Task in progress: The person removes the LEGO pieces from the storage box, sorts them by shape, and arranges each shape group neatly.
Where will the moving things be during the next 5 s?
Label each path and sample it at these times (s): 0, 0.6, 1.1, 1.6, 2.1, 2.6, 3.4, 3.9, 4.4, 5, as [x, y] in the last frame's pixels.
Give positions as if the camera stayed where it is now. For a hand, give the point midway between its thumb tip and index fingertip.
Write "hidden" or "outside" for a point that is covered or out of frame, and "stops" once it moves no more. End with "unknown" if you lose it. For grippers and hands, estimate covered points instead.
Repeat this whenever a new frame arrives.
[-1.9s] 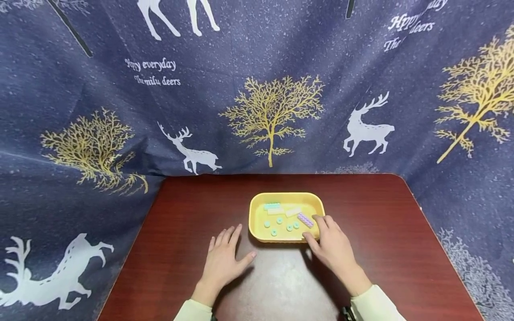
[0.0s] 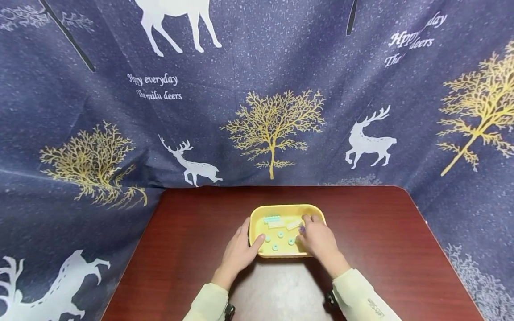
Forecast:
purple LEGO brick: [304, 229] hidden hidden hidden [302, 230] [294, 236] [280, 254] [273, 266] [268, 272] [265, 278]
right hand: [301, 227] [300, 234] [303, 233] [300, 231] [302, 234] [291, 239] [279, 256] [272, 267] [270, 274] [266, 278]

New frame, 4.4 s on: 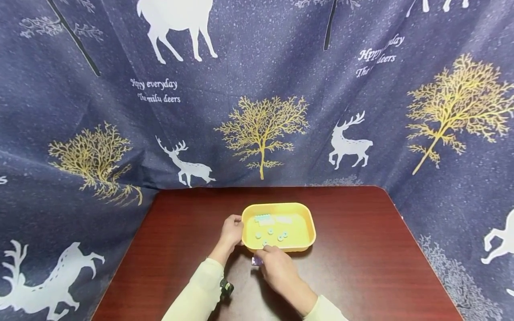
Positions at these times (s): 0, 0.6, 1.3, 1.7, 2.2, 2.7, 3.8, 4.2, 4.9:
purple LEGO brick: [258, 261] [255, 268] [254, 271] [256, 271] stops
right hand: [260, 264] [256, 269] [256, 272] [256, 270] [253, 256] [263, 235] [278, 219] stops

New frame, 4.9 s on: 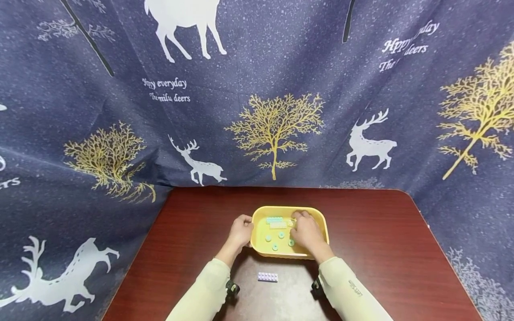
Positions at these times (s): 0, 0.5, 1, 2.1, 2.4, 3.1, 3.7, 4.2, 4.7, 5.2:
cream LEGO brick: [292, 224] [292, 225] [293, 225] [292, 228] [290, 231] [285, 239] [288, 247] [291, 254] [291, 260] [293, 268]
right hand: [293, 225] [294, 227] [293, 227] [289, 228] [284, 231] [282, 240] [284, 248] [287, 255] [288, 261] [289, 269]

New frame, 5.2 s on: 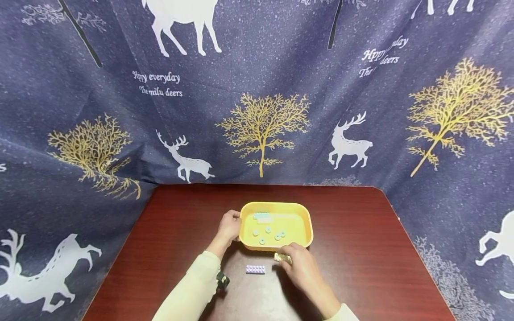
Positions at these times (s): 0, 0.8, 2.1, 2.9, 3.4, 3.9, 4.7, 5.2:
cream LEGO brick: [282, 258] [280, 264] [281, 269] stops
right hand: [278, 260] [276, 267] [278, 272] [278, 272] [276, 262] [275, 253] [274, 237] [272, 227]

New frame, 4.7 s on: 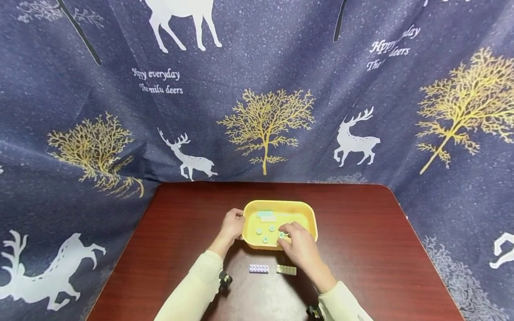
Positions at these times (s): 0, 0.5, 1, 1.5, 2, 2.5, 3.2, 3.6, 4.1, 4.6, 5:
cream LEGO brick: [268, 218] [268, 218] [268, 218] [268, 218] [268, 218] [268, 219] [269, 221] [271, 224] [274, 225] [276, 220] [280, 218]
right hand: [277, 237] [276, 227] [274, 224] [272, 223] [271, 220] [269, 220] [271, 226] [276, 226] [276, 226] [277, 221] [279, 219]

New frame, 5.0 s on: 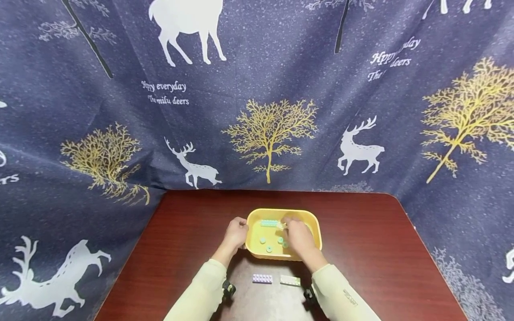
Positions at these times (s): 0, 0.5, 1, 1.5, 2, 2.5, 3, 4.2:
cream LEGO brick: [284, 226] [288, 228] [296, 233] [305, 240] [312, 249] [315, 256] [317, 267] [319, 278]
right hand: [282, 227] [287, 230] [295, 235] [303, 241] [311, 249] [314, 257] [316, 268] [317, 282]

